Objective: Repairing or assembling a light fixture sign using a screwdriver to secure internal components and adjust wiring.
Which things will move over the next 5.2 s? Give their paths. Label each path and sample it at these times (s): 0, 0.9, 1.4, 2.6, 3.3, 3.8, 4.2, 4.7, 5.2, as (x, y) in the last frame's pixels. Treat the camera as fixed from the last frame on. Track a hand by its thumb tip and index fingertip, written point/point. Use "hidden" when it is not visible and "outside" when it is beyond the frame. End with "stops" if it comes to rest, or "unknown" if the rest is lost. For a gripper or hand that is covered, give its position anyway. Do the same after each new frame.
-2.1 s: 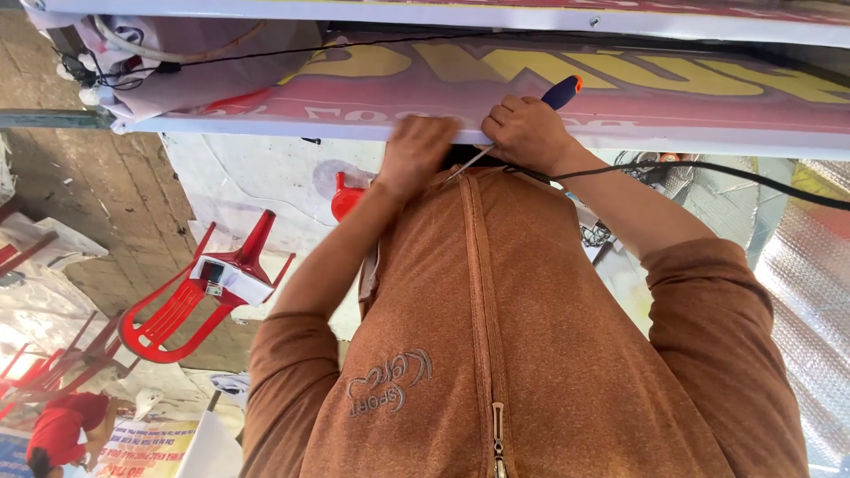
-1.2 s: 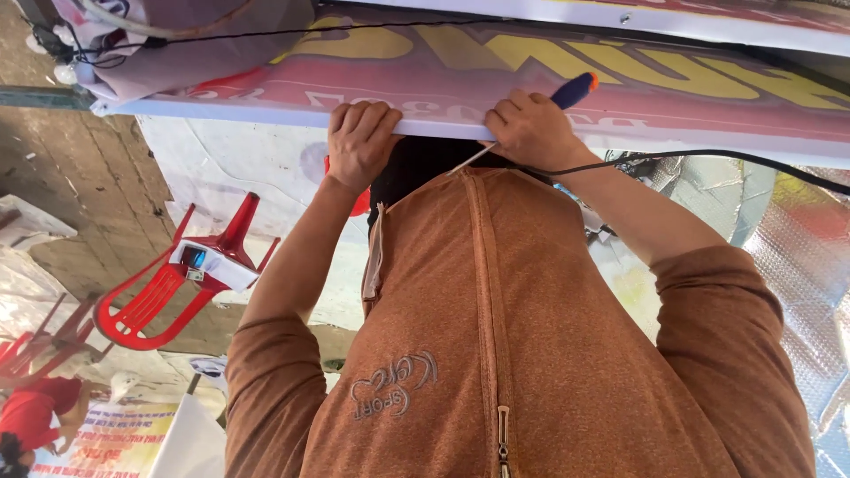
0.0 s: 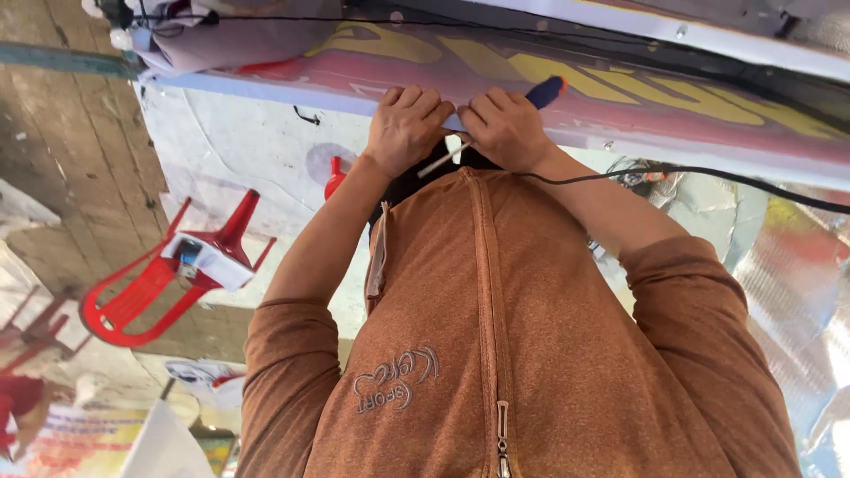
screwdriver with blue and orange handle: (494, 125) (389, 104) (382, 103) (356, 101) (373, 91) (644, 148) (700, 226) (708, 197) (716, 174)
left hand: (457, 119)/(451, 109) (315, 95)/(312, 81) (320, 101)/(314, 84) (292, 101)/(279, 83) (296, 104)/(285, 84) (465, 148)/(478, 131) (602, 156)/(609, 143) (639, 172)/(625, 148) (630, 155)/(635, 141)
right hand: (452, 130)/(467, 111) (349, 109)/(345, 87) (342, 107)/(338, 87) (321, 110)/(316, 86) (336, 121)/(334, 83) (632, 126)/(642, 100) (697, 207)/(705, 196) (699, 166)/(714, 168) (684, 154)/(692, 151)

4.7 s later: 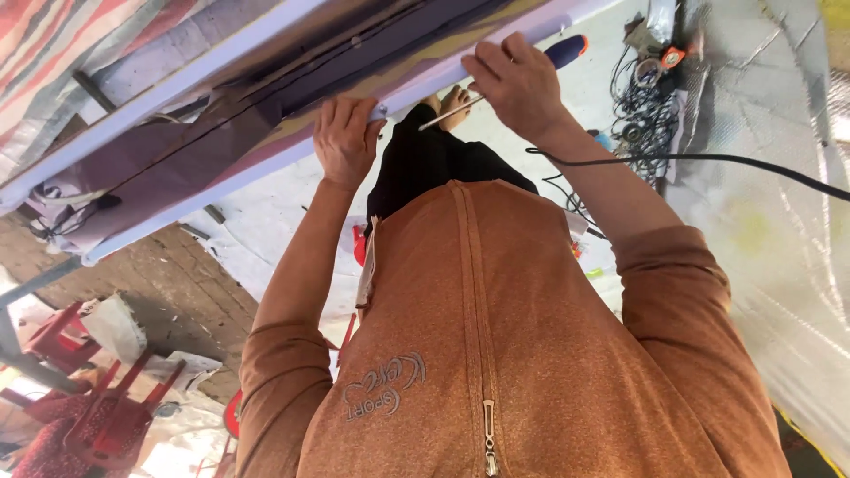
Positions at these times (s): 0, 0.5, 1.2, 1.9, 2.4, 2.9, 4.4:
screwdriver with blue and orange handle: (507, 82) (517, 51) (485, 59) (495, 48) (611, 29) (593, 5) outside
left hand: (384, 114)/(374, 100) (411, 97)/(400, 83) (420, 98)/(409, 84) (422, 103)/(416, 81) (492, 80)/(498, 53) (520, 45)/(515, 28) (589, 11)/outside
right hand: (473, 61)/(475, 54) (472, 57)/(469, 51) (459, 79)/(454, 65) (462, 68)/(459, 55) (578, 13)/(564, 11) (548, 29)/(551, 12) outside

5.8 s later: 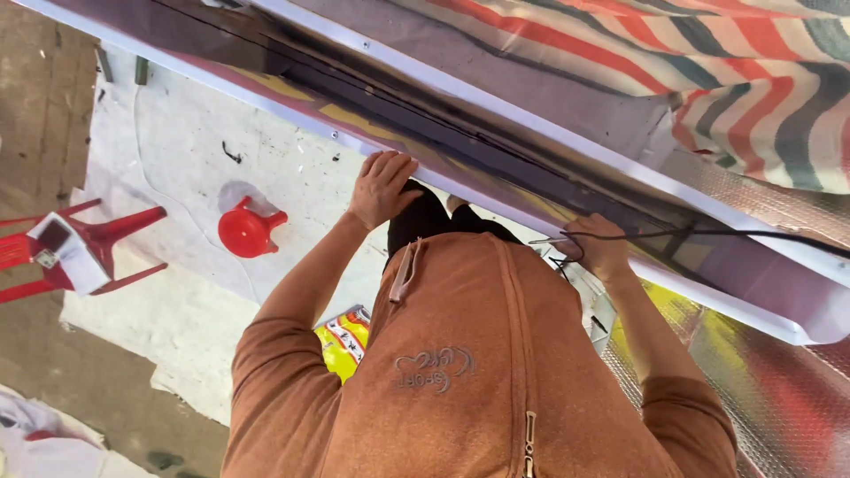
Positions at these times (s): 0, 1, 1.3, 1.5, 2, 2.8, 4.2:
left hand: (428, 188)/(420, 165) (431, 165)/(433, 130) (431, 89)/(448, 37) (432, 86)/(432, 67) (435, 90)/(439, 66) (448, 99)/(452, 79) (538, 133)/(542, 118)

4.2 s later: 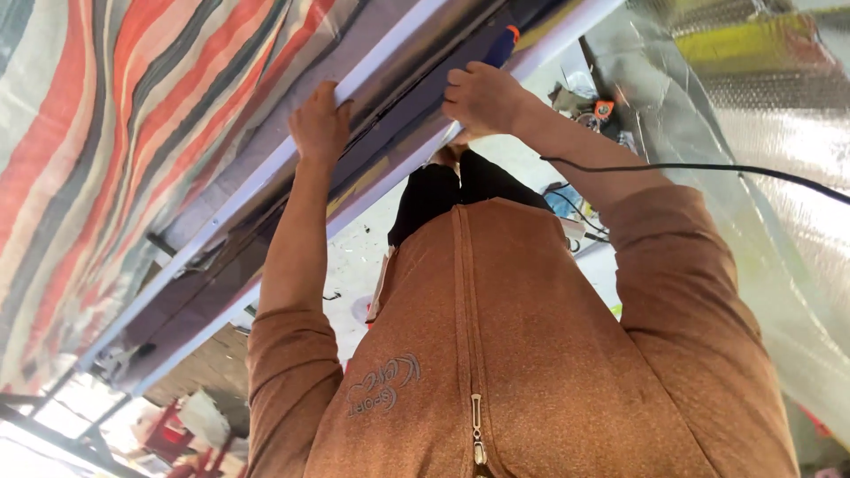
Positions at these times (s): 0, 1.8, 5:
left hand: (348, 104)/(335, 94) outside outside

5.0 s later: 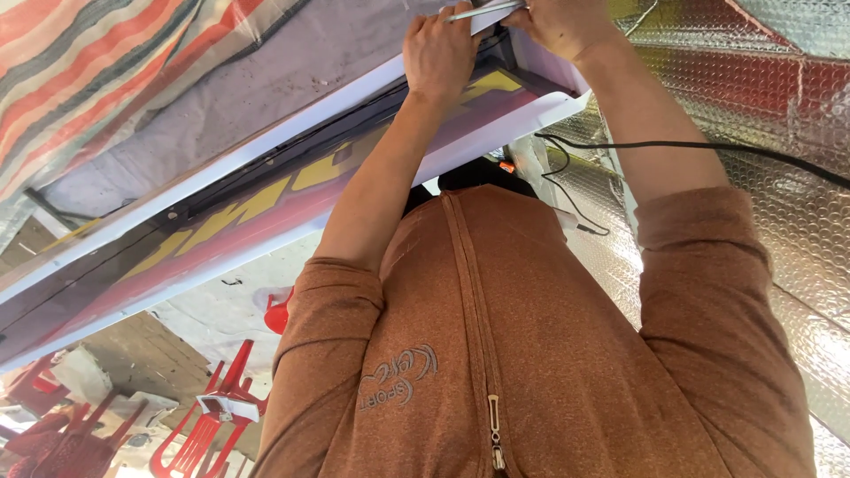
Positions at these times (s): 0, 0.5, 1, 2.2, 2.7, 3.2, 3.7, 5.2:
screwdriver with blue and orange handle: hidden (479, 23) (479, 31) (407, 60) (480, 95) (408, 244) (405, 290) (285, 355)
left hand: (476, 34)/(463, 8) (411, 73)/(400, 55) (391, 78)/(392, 37) (326, 124)/(307, 112) (206, 218)/(173, 207) (156, 274)/(170, 268) (161, 271)/(168, 267) (96, 330)/(83, 320)

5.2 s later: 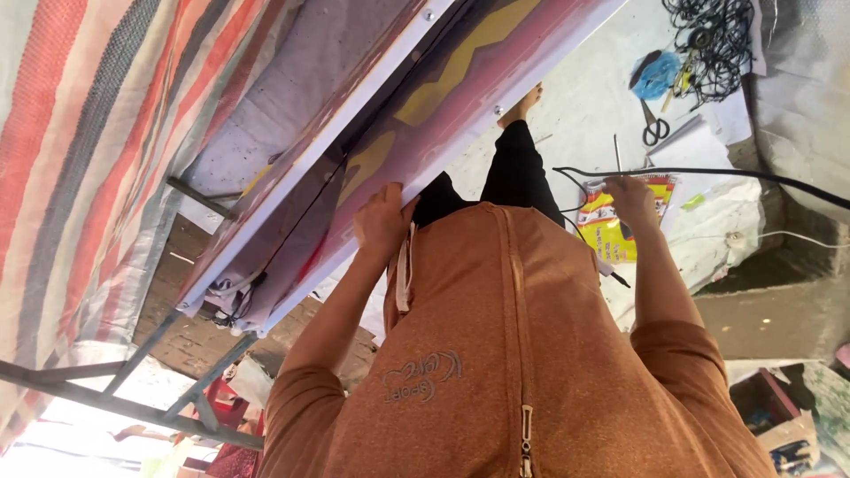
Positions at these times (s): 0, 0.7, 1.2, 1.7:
screwdriver with blue and orange handle: (623, 190) (625, 217) (617, 211) (613, 206)
thin black electrical wire: (339, 169) (378, 146) (386, 165) (357, 167)
left hand: (418, 198)/(397, 191) (373, 155)/(375, 153) (372, 183)/(378, 184) (345, 194)/(348, 189)
right hand: (608, 182)/(607, 182) (608, 208)/(609, 208) (604, 201)/(603, 201) (602, 199)/(599, 200)

